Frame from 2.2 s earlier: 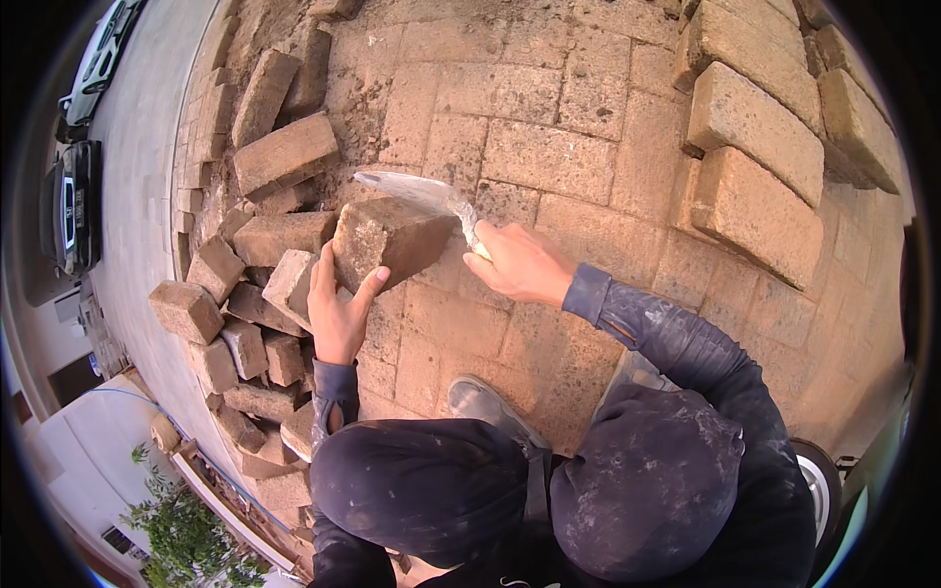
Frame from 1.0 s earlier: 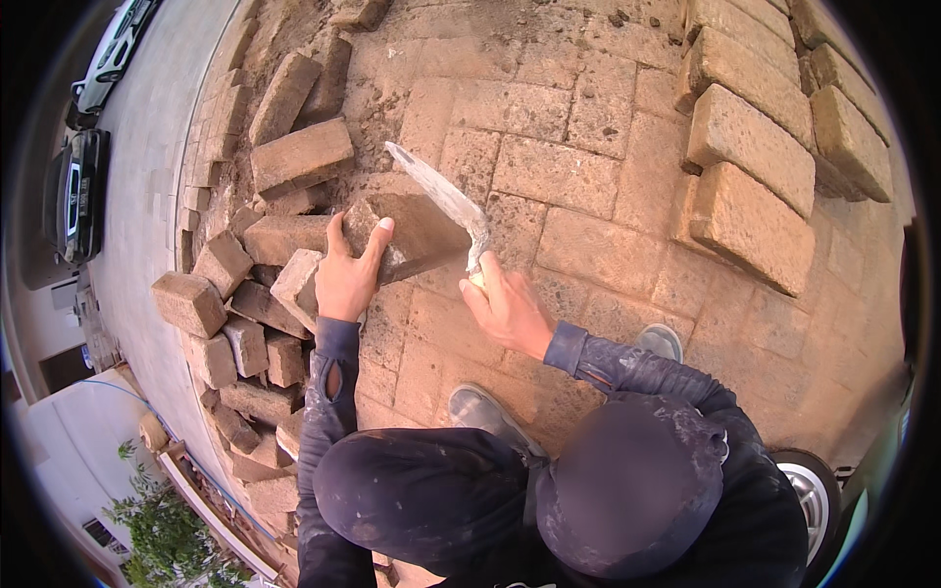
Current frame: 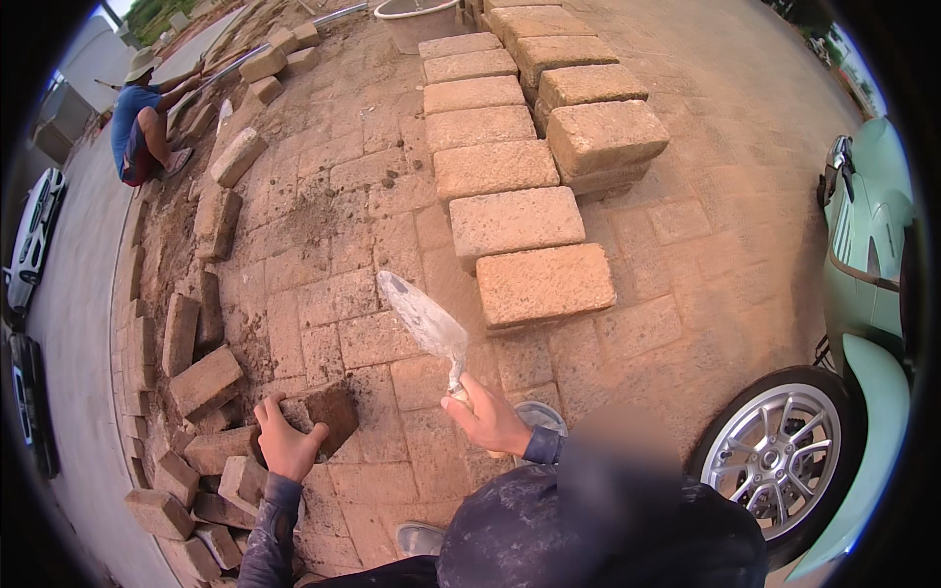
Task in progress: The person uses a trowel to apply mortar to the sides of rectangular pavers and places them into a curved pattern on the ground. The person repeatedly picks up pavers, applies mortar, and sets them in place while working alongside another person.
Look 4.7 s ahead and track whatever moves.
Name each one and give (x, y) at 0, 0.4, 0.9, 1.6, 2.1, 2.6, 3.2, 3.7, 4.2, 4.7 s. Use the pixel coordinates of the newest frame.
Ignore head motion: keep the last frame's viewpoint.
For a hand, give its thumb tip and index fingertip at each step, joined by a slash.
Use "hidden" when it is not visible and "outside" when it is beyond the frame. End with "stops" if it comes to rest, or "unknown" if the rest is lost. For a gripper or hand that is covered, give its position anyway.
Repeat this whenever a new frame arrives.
metal trowel with wooden handle: (434, 331) (641, 333) (723, 417) (666, 336) (711, 379) (724, 257) (474, 364) (428, 433) (428, 380) (449, 403)
orange-brown rectangular paver: (319, 417) (499, 387) (506, 403) (559, 356) stops
pale gray mortar-stained paver: (244, 482) (244, 482) (244, 482) (244, 482) (244, 482) (258, 481) (295, 479) (380, 445) (379, 433) (390, 449)
left hand: (320, 426)/(283, 398) (493, 436)/(516, 387) (495, 433)/(463, 370) (559, 392)/(502, 362) (511, 363)/(499, 341) (277, 469)/(235, 459) (309, 493)/(257, 459) (377, 469)/(336, 427) (381, 458)/(334, 407) (387, 474)/(347, 430)
right hand: (449, 400)/(453, 387) (606, 410)/(606, 414) (663, 452)/(663, 454) (627, 366)/(629, 372) (670, 424)/(674, 427) (692, 356)/(698, 353) (502, 443)/(506, 426) (461, 485)/(471, 466) (455, 438)/(465, 425) (459, 449)/(470, 441)

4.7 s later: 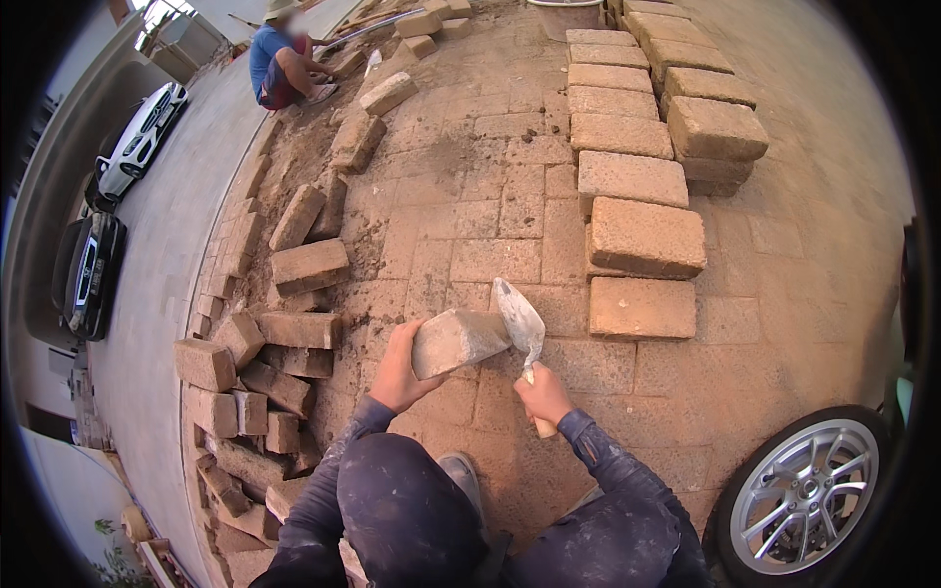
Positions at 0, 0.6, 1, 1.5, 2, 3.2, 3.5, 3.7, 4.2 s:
metal trowel with wooden handle: (523, 331) (520, 341) (516, 345) (497, 335) (471, 347) (472, 272) (491, 281) (517, 279) (489, 316)
pale gray mortar-stained paver: (459, 341) (464, 360) (463, 361) (459, 357) (425, 308) (437, 329) (438, 330) (440, 321) (455, 327)
left hand: (445, 376)/(424, 318) (433, 391)/(416, 338) (438, 394)/(424, 340) (439, 386)/(418, 333) (430, 337)/(389, 304) (452, 350)/(406, 314) (453, 349)/(405, 314) (460, 330)/(395, 313) (451, 334)/(430, 276)
right hand: (519, 378)/(531, 375) (503, 398)/(513, 391) (503, 400)/(513, 393) (501, 403)/(513, 394) (514, 395)/(529, 383) (506, 315)/(533, 317) (525, 316)/(550, 310) (537, 339)/(552, 322) (494, 401)/(506, 376)

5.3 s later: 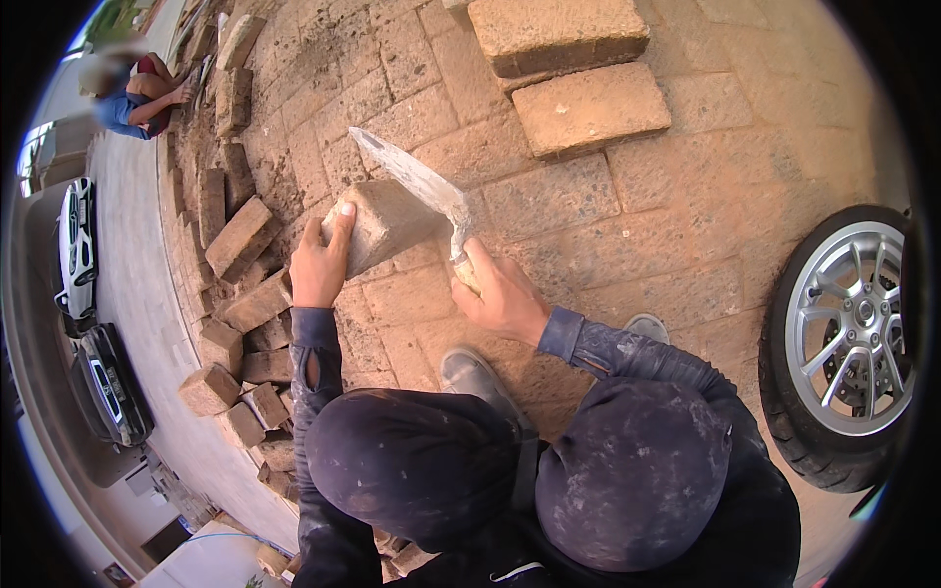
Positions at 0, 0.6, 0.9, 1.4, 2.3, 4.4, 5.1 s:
metal trowel with wooden handle: (426, 187) (460, 180) (611, 170) (774, 235) (778, 163) (656, 37) (654, 94)
pale gray mortar-stained paver: (382, 223) (395, 214) (444, 223) (628, 228) (604, 188) stops
tan paver with white-stained side: (240, 426) (240, 426) (240, 426) (240, 426) (240, 426) (255, 409) (338, 300)
left hand: (347, 207)/(321, 219) (385, 257)/(336, 183) (423, 254)/(383, 177) (554, 272)/(509, 221) (540, 247)/(529, 203) (279, 429)/(226, 422) (348, 322)/(308, 299)
right hand: (460, 283)/(468, 248) (486, 254)/(495, 235) (590, 275)/(598, 258) (698, 259)/(712, 258) (714, 174)/(726, 172) (599, 133)/(621, 119) (599, 183)/(617, 167)

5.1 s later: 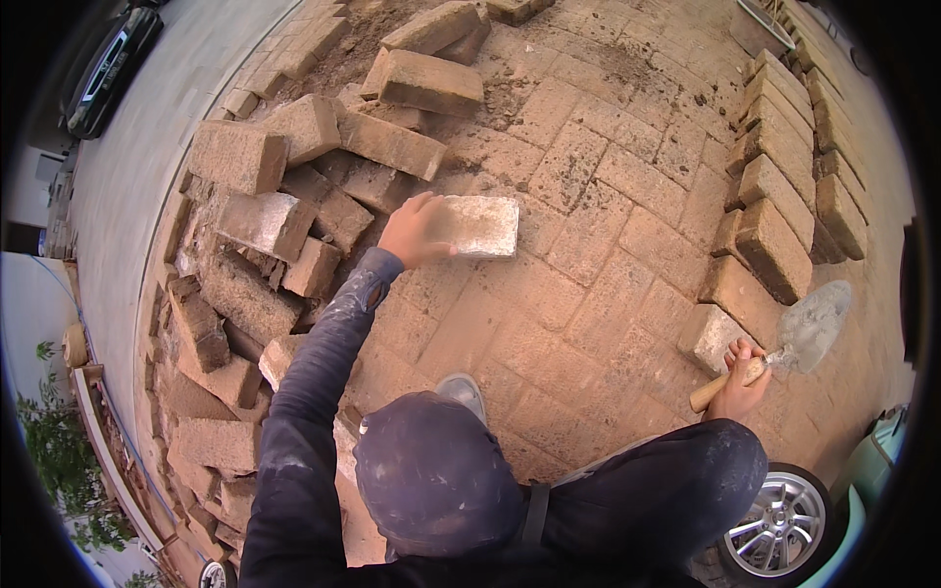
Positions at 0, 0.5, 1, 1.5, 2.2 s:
metal trowel with wooden handle: (803, 335) (793, 315) (748, 265) (590, 267) (564, 286)
tan paver with white-stained side: (470, 226) (456, 253) (450, 276) stops
left hand: (456, 250)/(438, 194) (460, 288)/(443, 232) (414, 302)/(408, 247) (477, 250)/(459, 242) (476, 243)/(457, 258)
right hand: (749, 347)/(752, 345) (735, 346)/(743, 339) (698, 325)/(708, 317) (625, 305)/(637, 282) (609, 313)/(613, 301)

